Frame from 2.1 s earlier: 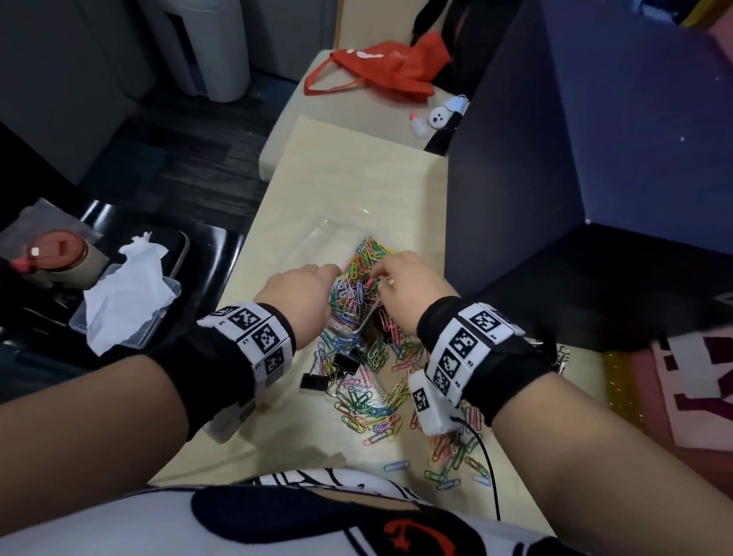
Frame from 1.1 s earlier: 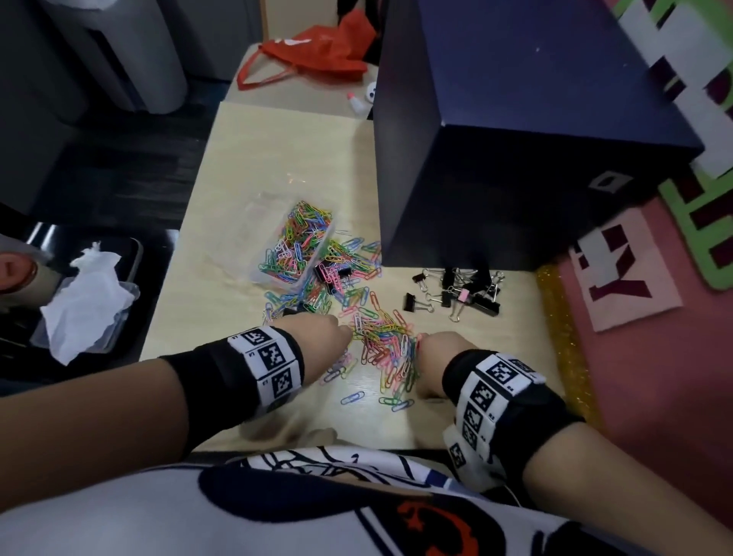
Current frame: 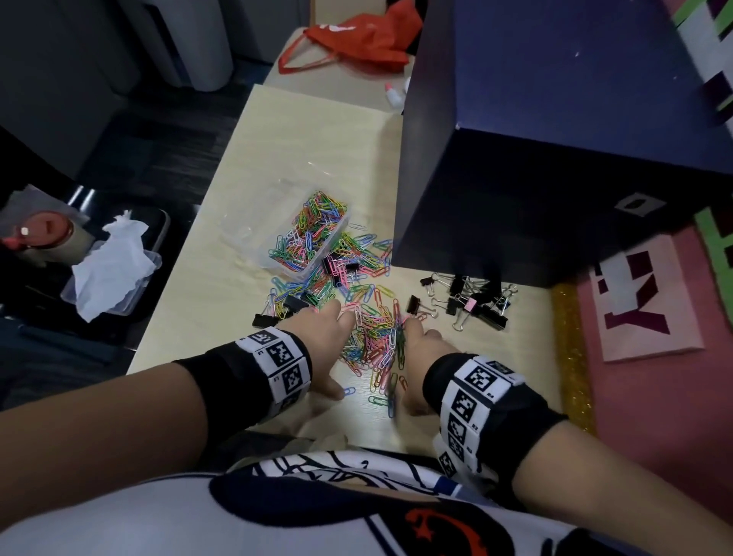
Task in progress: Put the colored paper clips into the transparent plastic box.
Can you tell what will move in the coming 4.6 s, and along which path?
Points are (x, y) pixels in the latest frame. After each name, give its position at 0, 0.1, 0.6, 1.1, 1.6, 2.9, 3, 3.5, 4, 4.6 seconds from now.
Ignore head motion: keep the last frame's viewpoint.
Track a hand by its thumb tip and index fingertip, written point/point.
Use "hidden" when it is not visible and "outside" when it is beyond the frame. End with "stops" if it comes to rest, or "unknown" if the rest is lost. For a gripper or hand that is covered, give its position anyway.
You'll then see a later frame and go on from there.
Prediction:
bunch of colored paper clips: (372, 340) (372, 340) (359, 325) (363, 295) (322, 237) (302, 232) (302, 232) (302, 232) hidden hidden
black binder clip: (265, 321) (265, 321) (265, 321) (265, 321) (265, 321) (265, 321) (265, 321) (278, 325) (307, 333) (444, 286)
black binder clip: (294, 304) (294, 304) (294, 304) (294, 304) (294, 304) (294, 304) (294, 304) (299, 313) (374, 307) (508, 308)
left hand: (342, 397)/(341, 327) (350, 382)/(342, 325) (338, 340)/(340, 320) (347, 293)/(344, 283) (286, 235)/(297, 225) (282, 246)/(285, 234) (282, 266)/(282, 263) (275, 321)/(270, 307) (306, 343)/(293, 316) (420, 282)/(434, 263)
right hand: (411, 393)/(408, 320) (407, 383)/(406, 321) (365, 358)/(368, 311) (397, 311)/(382, 295) (335, 247)/(342, 239) (340, 234)/(329, 235) (345, 257)/(337, 261) (311, 314)/(300, 294) (363, 308)/(371, 298) (500, 323)/(527, 312)

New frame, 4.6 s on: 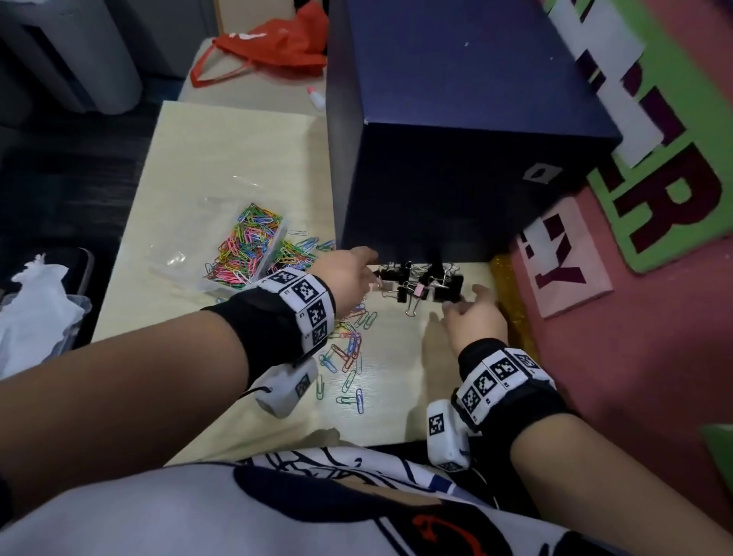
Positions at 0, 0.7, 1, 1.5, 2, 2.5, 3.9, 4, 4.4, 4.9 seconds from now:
black binder clip: (454, 287) (469, 279) stops
small black binder clip: (297, 273) (297, 273) (297, 273) (275, 272) (292, 287) (315, 297) (384, 293) hidden hidden hidden
small black binder clip: hidden hidden hidden (257, 338) (260, 339) (267, 320) (298, 285) (302, 290) (318, 310) (323, 315)
left hand: (366, 276)/(377, 256) (298, 333)/(319, 318) (256, 328)/(276, 315) (252, 326)/(253, 312) (250, 332)/(252, 315) (259, 316)/(253, 306) (332, 321)/(344, 302) (325, 314)/(336, 291) (283, 306)/(305, 284) (283, 303)/(291, 287)
right hand: (447, 302)/(470, 287) (351, 321)/(338, 309) (350, 325)/(333, 311) (304, 301)/(272, 274) (289, 294)/(288, 273) (321, 269)/(310, 265) (407, 309)/(386, 289) (383, 308)/(359, 285) (403, 315)/(385, 282) (330, 314)/(318, 303)

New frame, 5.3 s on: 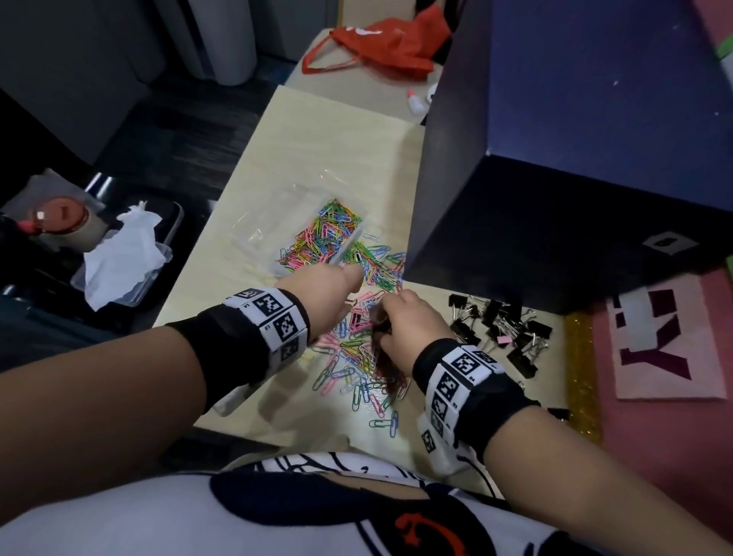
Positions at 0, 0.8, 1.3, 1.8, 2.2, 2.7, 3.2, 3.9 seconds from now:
small black binder clip: (381, 326) (461, 326) hidden hidden hidden hidden hidden hidden
small black binder clip: hidden hidden (309, 339) (316, 335) (331, 335) (377, 329) (423, 324) (463, 326)
left hand: (349, 299)/(353, 283) (394, 301)/(413, 294) (301, 344)/(300, 324) (314, 335)/(313, 323) (325, 337)/(330, 322) (375, 322)/(379, 315) (377, 316)/(380, 310) (409, 318)/(431, 315)
right hand: (384, 330)/(378, 310) (463, 331)/(461, 311) (364, 314)/(362, 311) (362, 320)/(364, 313) (385, 319)/(389, 314) (422, 322)/(413, 320) (424, 326)/(416, 318) (479, 324)/(474, 310)

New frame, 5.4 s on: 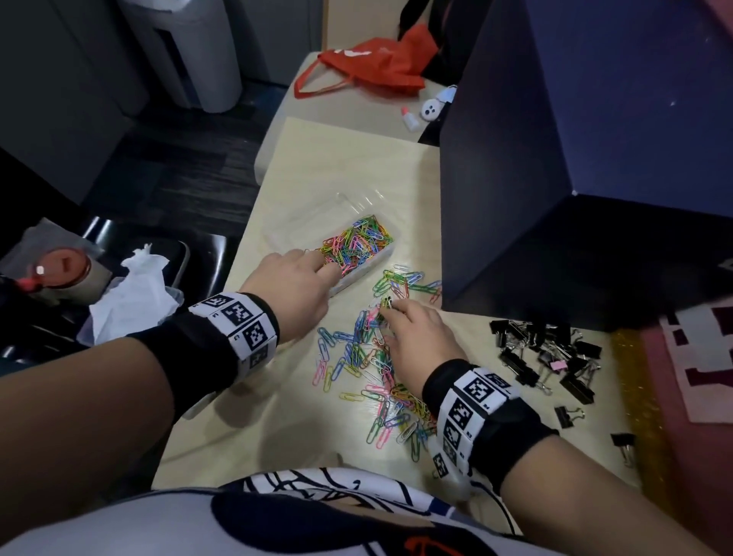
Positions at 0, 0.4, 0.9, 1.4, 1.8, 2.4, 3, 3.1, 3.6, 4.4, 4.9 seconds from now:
pile of colored paper clips: (374, 361) (374, 361) (374, 361) (374, 361) (431, 400) (391, 374) (390, 366) (388, 370) (392, 380) (398, 386) (393, 382)
small black binder clip: (386, 304) (388, 304) (391, 315) (480, 353) (507, 343) hidden hidden hidden hidden hidden hidden
left hand: (325, 294)/(327, 281) (353, 340)/(375, 320) (362, 333)/(380, 312) (409, 320)/(424, 268) (417, 357)/(426, 315) (369, 363)/(377, 315) (352, 352)/(359, 327) (355, 357)/(364, 334) (326, 342)/(322, 331) (344, 322)/(339, 301) (337, 325)/(331, 306)
right hand: (390, 328)/(380, 302) (398, 310)/(389, 292) (391, 310)/(391, 305) (494, 349)/(476, 344) (525, 340)/(514, 330) (396, 310)/(418, 282) (404, 299)/(393, 284) (406, 320)/(381, 293) (445, 354)/(413, 322) (454, 467)/(464, 456) (413, 458)/(429, 474)

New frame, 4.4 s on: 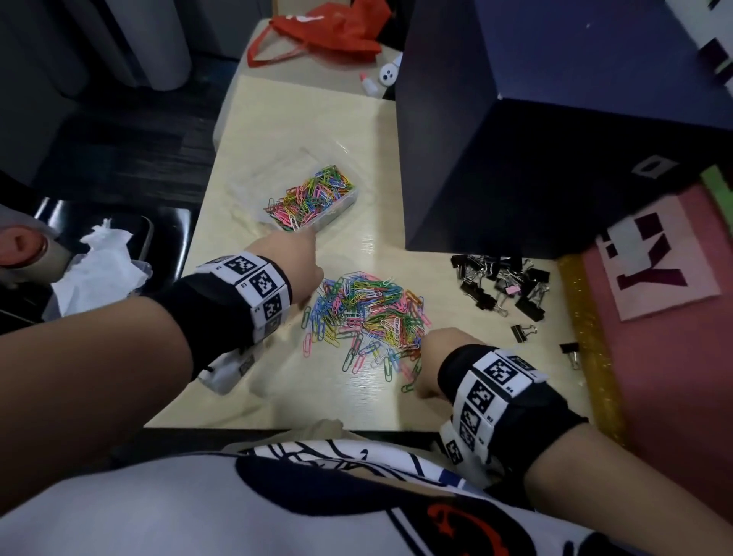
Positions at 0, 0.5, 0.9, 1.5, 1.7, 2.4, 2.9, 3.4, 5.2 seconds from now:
transparent plastic box: (306, 196) (308, 200) (317, 212) (316, 207) (319, 211) (328, 212) stops
pile of colored paper clips: (369, 319) (363, 313) (368, 312) (353, 314) (348, 314) (358, 310) (352, 290) (354, 253) (336, 210)
left hand: (312, 262)/(306, 244) (306, 265)/(300, 249) (312, 309)/(312, 274) (325, 284)/(324, 255) (318, 270)/(305, 256) (325, 315)/(327, 264) (324, 296)/(325, 279) (332, 254)/(334, 246) (320, 216)/(319, 208)
right hand: (423, 382)/(433, 373) (386, 376)/(401, 387) (404, 350)/(429, 305) (355, 306)/(368, 265) (346, 307)/(358, 267) (377, 346)/(397, 282) (371, 301)/(365, 281) (374, 252)/(365, 241) (345, 203)/(340, 195)

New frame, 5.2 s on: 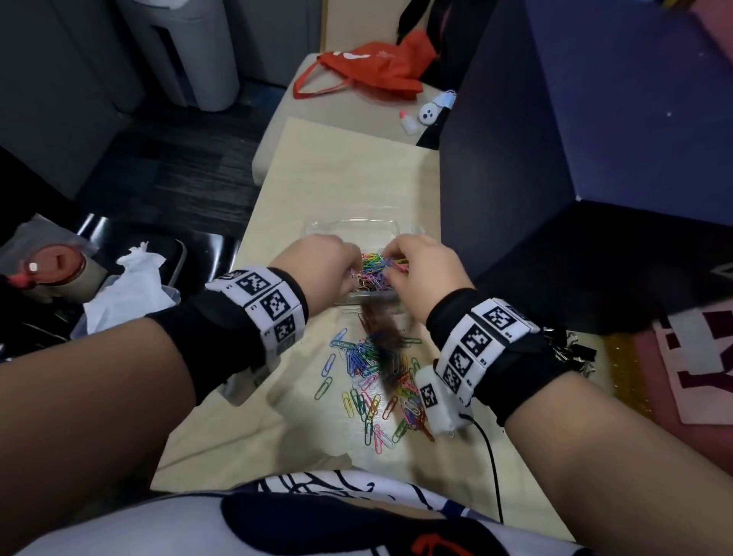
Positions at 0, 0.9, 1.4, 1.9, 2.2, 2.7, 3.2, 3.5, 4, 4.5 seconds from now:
pile of colored paper clips: (374, 271) (390, 377) (384, 379) (365, 365) (373, 349) (375, 271) (354, 358) (358, 357) (369, 352) (372, 264)
left hand: (358, 278)/(358, 267) (364, 365)/(373, 332) (354, 359)/(348, 351) (337, 383)/(342, 346) (343, 359)/(344, 346) (357, 273)/(356, 252) (298, 395)/(314, 359) (323, 372)/(328, 346) (341, 348)/(339, 336) (352, 272)/(353, 265)

